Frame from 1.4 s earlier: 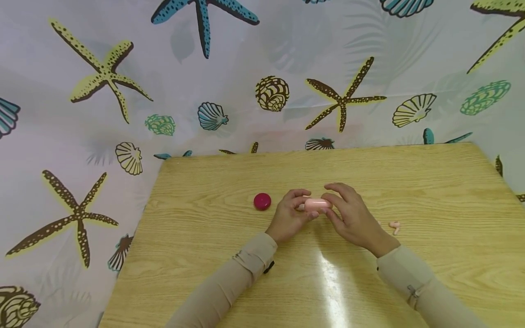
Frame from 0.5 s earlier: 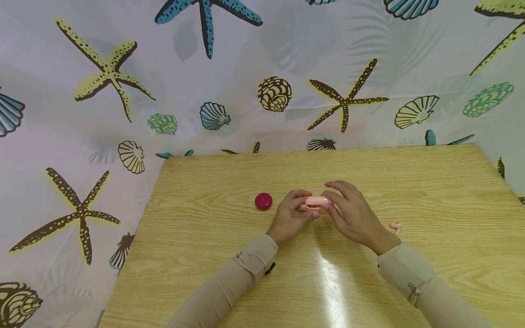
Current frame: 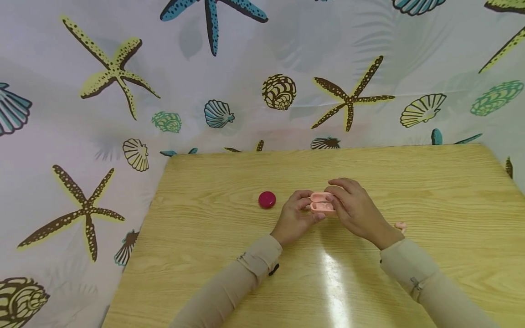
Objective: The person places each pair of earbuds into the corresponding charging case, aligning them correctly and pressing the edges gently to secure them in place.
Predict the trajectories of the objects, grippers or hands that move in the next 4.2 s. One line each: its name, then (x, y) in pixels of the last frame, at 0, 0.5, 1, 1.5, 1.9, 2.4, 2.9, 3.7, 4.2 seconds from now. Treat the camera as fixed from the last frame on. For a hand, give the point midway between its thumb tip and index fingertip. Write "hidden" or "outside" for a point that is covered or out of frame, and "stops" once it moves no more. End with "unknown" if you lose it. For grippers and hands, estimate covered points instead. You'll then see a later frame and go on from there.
pink earbud: hidden hidden (382, 225) (382, 225) (381, 225) (381, 224) (380, 224) (376, 221) (371, 210)
right hand: (325, 195) (336, 189) (384, 199) (377, 217) (375, 225) (375, 220) (374, 222) (370, 221) (367, 208)

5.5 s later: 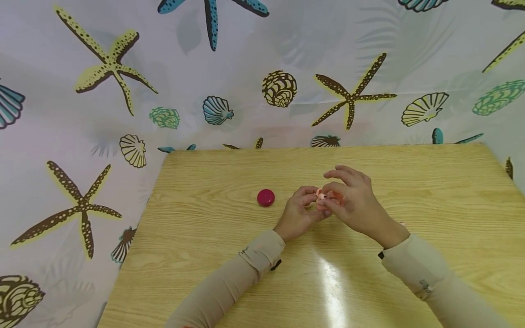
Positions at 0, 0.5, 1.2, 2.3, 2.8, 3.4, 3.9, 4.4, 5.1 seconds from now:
pink earbud: (403, 224) (403, 224) hidden (400, 225) (399, 226) (398, 226) (392, 213) (368, 190) (341, 197)
right hand: (322, 198) (320, 200) (334, 195) (393, 220) (394, 221) (391, 223) (389, 209) (365, 191) (342, 197)

